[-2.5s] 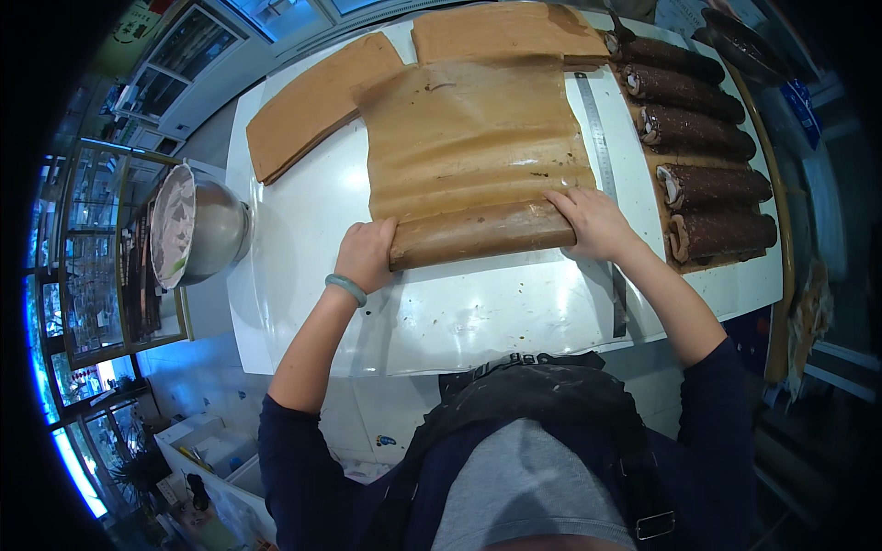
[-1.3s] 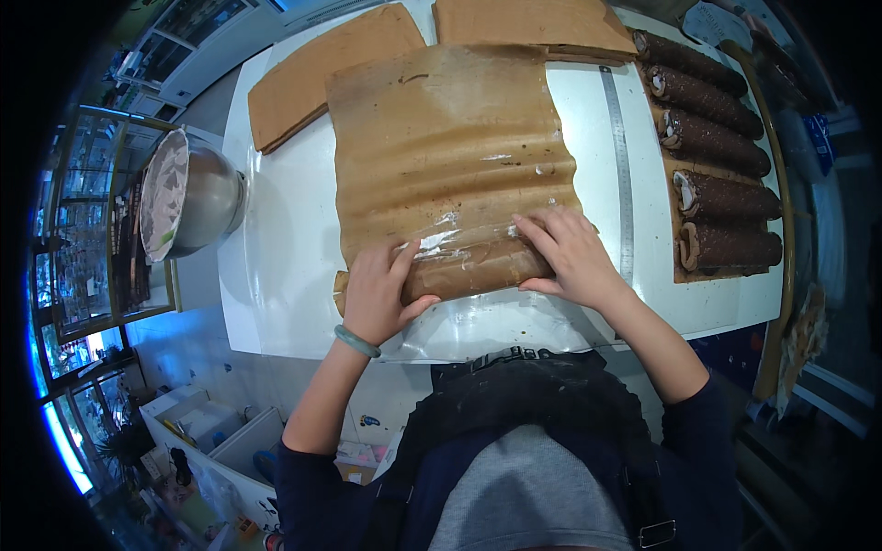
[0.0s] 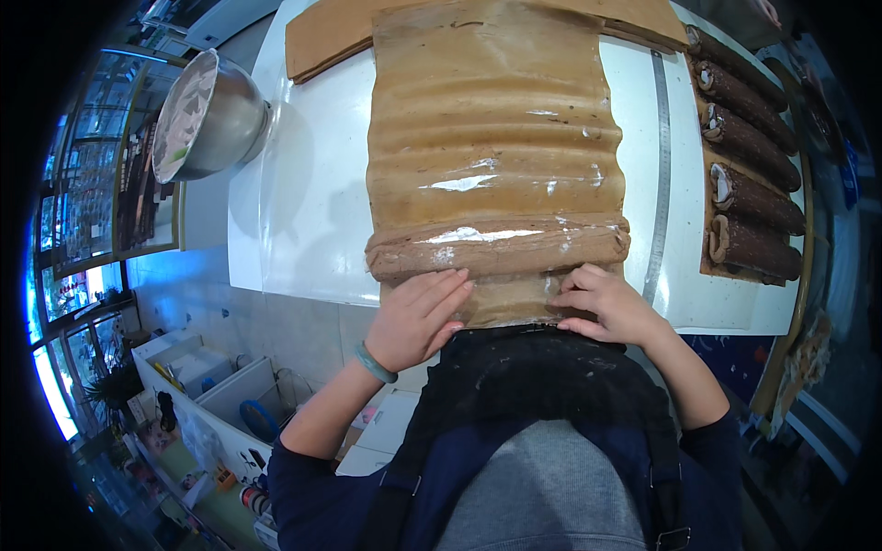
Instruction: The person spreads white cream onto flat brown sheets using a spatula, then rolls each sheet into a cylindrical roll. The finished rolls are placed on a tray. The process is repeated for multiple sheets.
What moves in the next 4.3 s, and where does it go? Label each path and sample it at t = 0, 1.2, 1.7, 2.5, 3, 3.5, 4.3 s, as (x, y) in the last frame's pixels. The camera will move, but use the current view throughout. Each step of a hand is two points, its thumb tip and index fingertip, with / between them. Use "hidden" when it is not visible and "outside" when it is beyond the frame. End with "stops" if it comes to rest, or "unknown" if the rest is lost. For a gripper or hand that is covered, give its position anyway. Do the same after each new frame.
light brown cake roll: (496, 249) (493, 175) (488, 165) (691, 216) (692, 201) stops
brown baking paper sheet: (493, 165) (500, 150) (500, 150) (500, 150) (492, 149) (479, 122) (479, 122)
flat brown cake sheet: (627, 14) (627, 14) (627, 14) (627, 14) (627, 14) outside outside
left hand: (462, 328)/(465, 281) (439, 219)/(444, 151) (401, 186)/(424, 159) (641, 145)/(702, 134) (371, 99)/(340, 81) (455, 0)/outside outside
right hand: (568, 320)/(554, 300) (562, 214)/(540, 137) (558, 201)/(537, 173) (656, 278)/(707, 258) (586, 106)/(612, 94) (655, 26)/(668, 23) outside

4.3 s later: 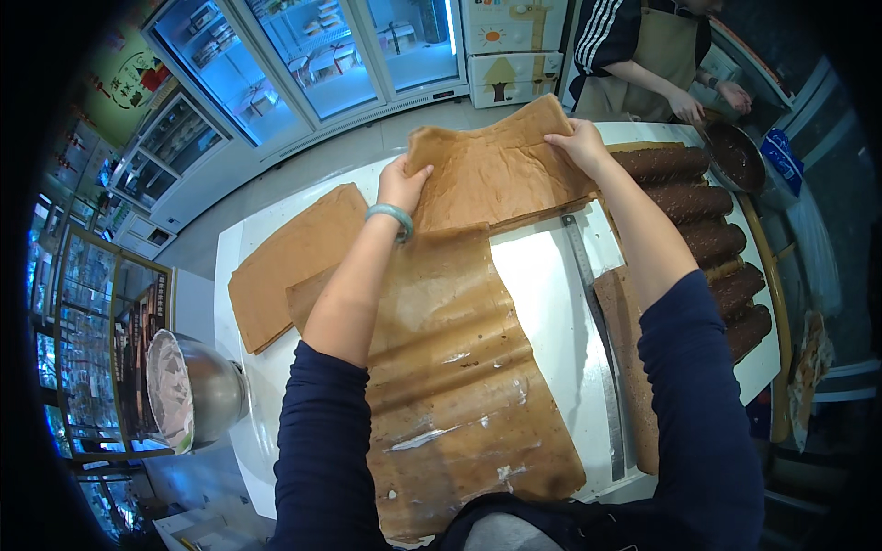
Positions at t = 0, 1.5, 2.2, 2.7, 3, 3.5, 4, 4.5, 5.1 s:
flat brown cake sheet: (496, 168) (452, 458) (428, 474) (472, 448) (453, 461) (434, 488) (360, 531) (432, 482) (439, 462)
left hand: (427, 159)/(420, 149) (378, 471)/(342, 450) (325, 465)/(314, 441) (486, 401)/(502, 382) (515, 399)/(553, 388) (477, 469)/(487, 451) outside/(282, 550) (355, 497)/(361, 480) (373, 477)/(371, 457)
right hand: (543, 135)/(549, 129) (525, 431)/(522, 399) (425, 409)/(433, 384) (554, 418)/(579, 407) (532, 428)/(554, 421) (505, 502)/(538, 456) (397, 516)/(405, 495) (480, 429)/(474, 388) (509, 437)/(528, 410)

